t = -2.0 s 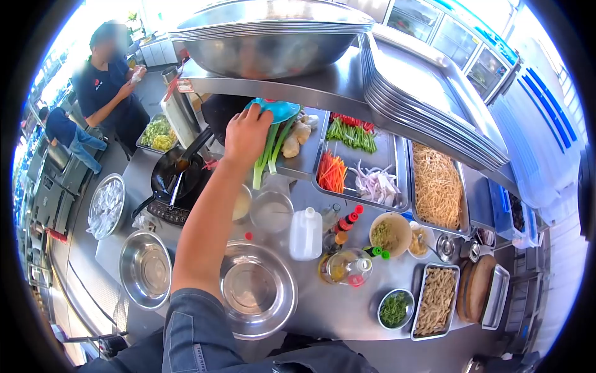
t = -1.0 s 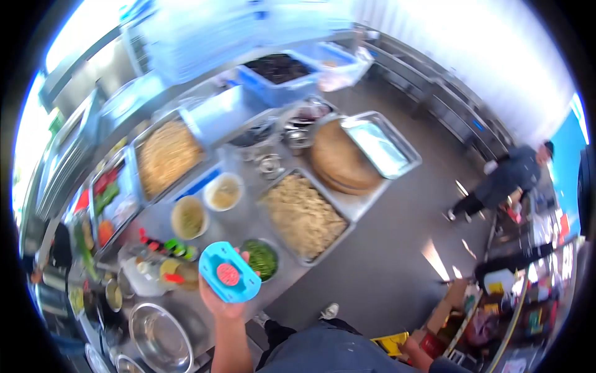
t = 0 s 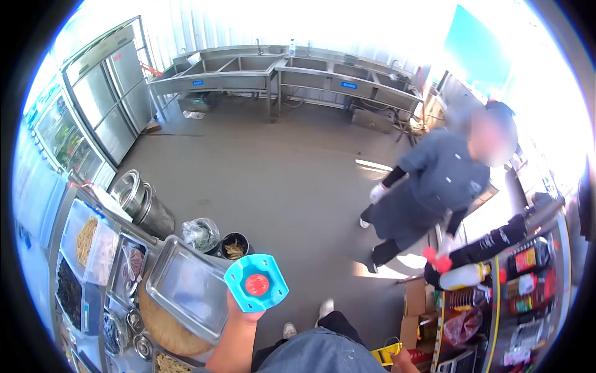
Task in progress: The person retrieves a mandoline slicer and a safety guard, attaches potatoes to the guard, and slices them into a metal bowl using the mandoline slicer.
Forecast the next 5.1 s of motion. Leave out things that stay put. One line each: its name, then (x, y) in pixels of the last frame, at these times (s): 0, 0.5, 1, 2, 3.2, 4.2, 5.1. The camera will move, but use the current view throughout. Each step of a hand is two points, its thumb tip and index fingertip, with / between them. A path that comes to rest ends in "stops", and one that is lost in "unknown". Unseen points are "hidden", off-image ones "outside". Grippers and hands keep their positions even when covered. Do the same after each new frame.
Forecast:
blue safety guard with red center: (256, 283) (241, 176) (186, 135) (117, 129) (63, 172) (33, 206) hidden
yellow mandoline slicer: (386, 354) (357, 227) (314, 160) (173, 108) (80, 162) (44, 221) hidden
left hand: (232, 273)/(248, 266) (222, 178)/(232, 168) (173, 142)/(179, 133) (112, 133)/(114, 131) (61, 176)/(61, 176) (33, 208)/(33, 210) unknown
right hand: (389, 355)/(396, 350) (358, 223)/(364, 219) (312, 145)/(316, 143) (174, 101)/(175, 99) (80, 155)/(80, 157) (44, 221)/(45, 224) unknown

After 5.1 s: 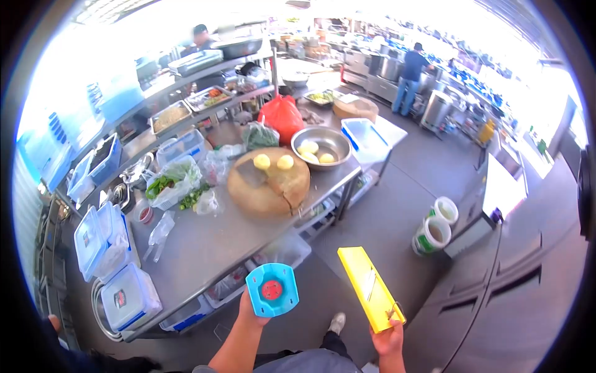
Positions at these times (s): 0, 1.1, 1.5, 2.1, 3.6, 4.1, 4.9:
blue safety guard with red center: (272, 290) (307, 139) (318, 143) (305, 150) (302, 150) (308, 138) (323, 125)
yellow mandoline slicer: (370, 287) (345, 110) (350, 112) (320, 110) stops
peeled potato: (327, 159) (327, 159) (327, 159) (327, 159) (322, 117) (331, 122) (331, 125)
left hand: (253, 278)/(268, 271) (293, 135)/(299, 133) (305, 141)/(307, 138) (291, 149)/(295, 146) (288, 150)/(291, 146) (298, 136)/(301, 136) (322, 122)/(317, 123)
right hand: (393, 318)/(389, 304) (368, 150)/(362, 150) (368, 147)/(362, 147) (369, 153)/(370, 152) (323, 109)/(314, 117) (335, 114)/(327, 122) (332, 119)/(325, 126)

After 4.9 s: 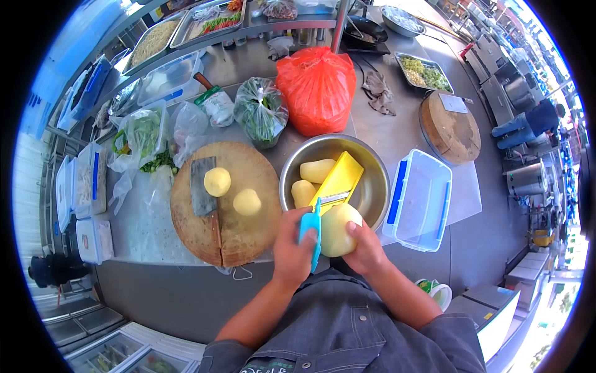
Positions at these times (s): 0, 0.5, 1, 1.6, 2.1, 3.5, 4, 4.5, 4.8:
blue safety guard with red center: (312, 233) (317, 239) (269, 235) (275, 233) (311, 221) (364, 196) (365, 205) (368, 189) (365, 233)
yellow mandoline slicer: (336, 191) (336, 191) (336, 191) (356, 204) (372, 222) (385, 221) (386, 216) (385, 216) (388, 210)
peeled potato: (338, 230) (337, 235) (281, 240) (298, 240) (322, 219) hidden hidden (370, 203) hidden
left hand: (314, 229)/(310, 212) (315, 237)/(312, 220) (252, 229)/(271, 218) (258, 223)/(276, 214) (300, 207)/(316, 200) (366, 199)/(365, 186) (366, 205)/(366, 192) (368, 196)/(368, 184) (365, 229)/(368, 217)
right hand: (349, 224)/(335, 209) (348, 217)/(329, 217) (342, 226)/(343, 221) (347, 233)/(346, 230) (358, 252)/(352, 251) (349, 267)/(348, 264) (350, 262)/(350, 261) stops

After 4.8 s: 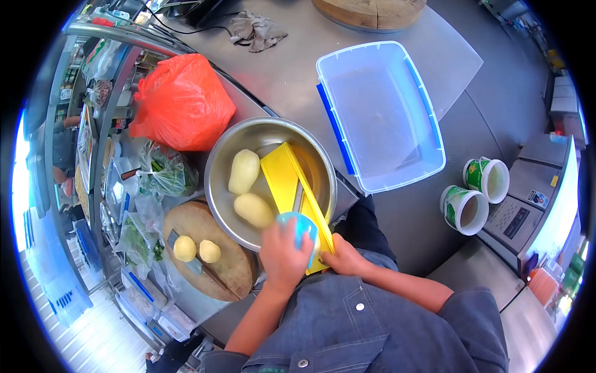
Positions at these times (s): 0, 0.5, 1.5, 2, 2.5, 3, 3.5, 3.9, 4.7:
blue safety guard with red center: (300, 233) (294, 208) (274, 168) (285, 192) (299, 225) (303, 233) (290, 206) (295, 218) (300, 233)
peeled potato: hidden hidden (286, 179) (299, 204) hidden hidden hidden hidden hidden
left hand: (300, 226)/(291, 212) (296, 204)/(286, 190) (282, 177)/(270, 166) (292, 200)/(280, 187) (302, 223)/(292, 208) (304, 226)/(294, 212) (294, 203)/(284, 191) (298, 213)/(288, 200) (302, 224)/(291, 211)

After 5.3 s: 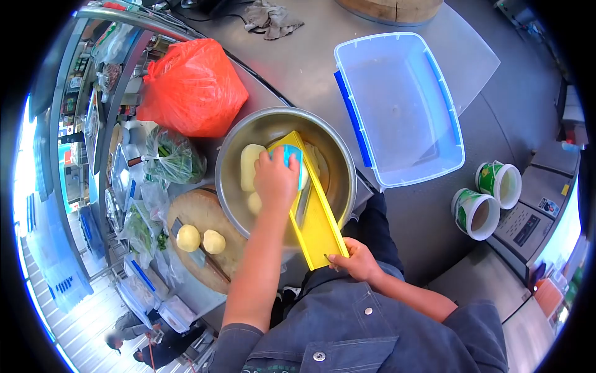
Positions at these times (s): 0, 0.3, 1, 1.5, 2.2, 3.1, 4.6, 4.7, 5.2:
blue safety guard with red center: (292, 163) (308, 213) (306, 211) (314, 232) (298, 180) (239, 193) (215, 275) (215, 278) (208, 287)
peeled potato: (304, 175) hidden hidden hidden hidden (277, 165) hidden hidden hidden
left hand: (299, 174)/(288, 163) (310, 204)/(299, 192) (310, 209)/(298, 195) (317, 224)/(306, 211) (305, 183)/(292, 170) (219, 184)/(227, 175) (198, 273)/(202, 259) (199, 275)/(202, 262) (192, 284)/(194, 272)
right hand: (330, 258)/(330, 250) (330, 257)/(330, 250) (329, 257)/(329, 249) (330, 258)/(330, 251) (330, 257)/(331, 250) (329, 258)/(333, 249) (273, 205)/(268, 176) (278, 201)/(270, 171) (289, 199)/(269, 173)

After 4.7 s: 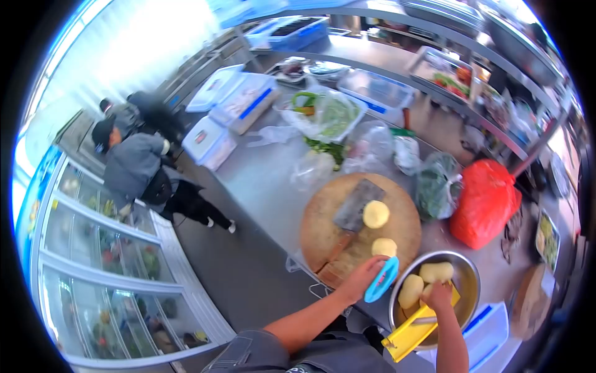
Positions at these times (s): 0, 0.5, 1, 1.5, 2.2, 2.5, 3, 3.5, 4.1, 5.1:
blue safety guard with red center: (382, 280) (369, 272) (367, 271) (375, 264) (416, 290) (418, 301) (408, 297) (428, 320) stops
yellow mandoline slicer: (419, 325) (419, 325) (419, 325) (419, 325) (419, 325) (419, 325) (419, 325) (421, 314) stops
peeled potato: hidden hidden hidden (452, 283) (429, 296) (430, 306) (420, 303) (437, 329) hidden hidden
left hand: (381, 262)/(390, 260) (368, 253)/(379, 253) (365, 252)/(378, 252) (367, 247)/(387, 248) (417, 288)/(420, 266) (419, 303)/(425, 280) (409, 290)/(417, 280) (432, 318)/(437, 308) (425, 330)/(437, 319) (428, 328)/(437, 316)
right hand: (419, 297)/(436, 283) (417, 302)/(433, 282) (421, 306)/(435, 281) (459, 283)/(457, 264) (446, 293)/(439, 274) (440, 303)/(435, 282) (434, 319)/(440, 303) (396, 346)/(392, 343) (392, 343)/(392, 339) (393, 344)/(394, 339)

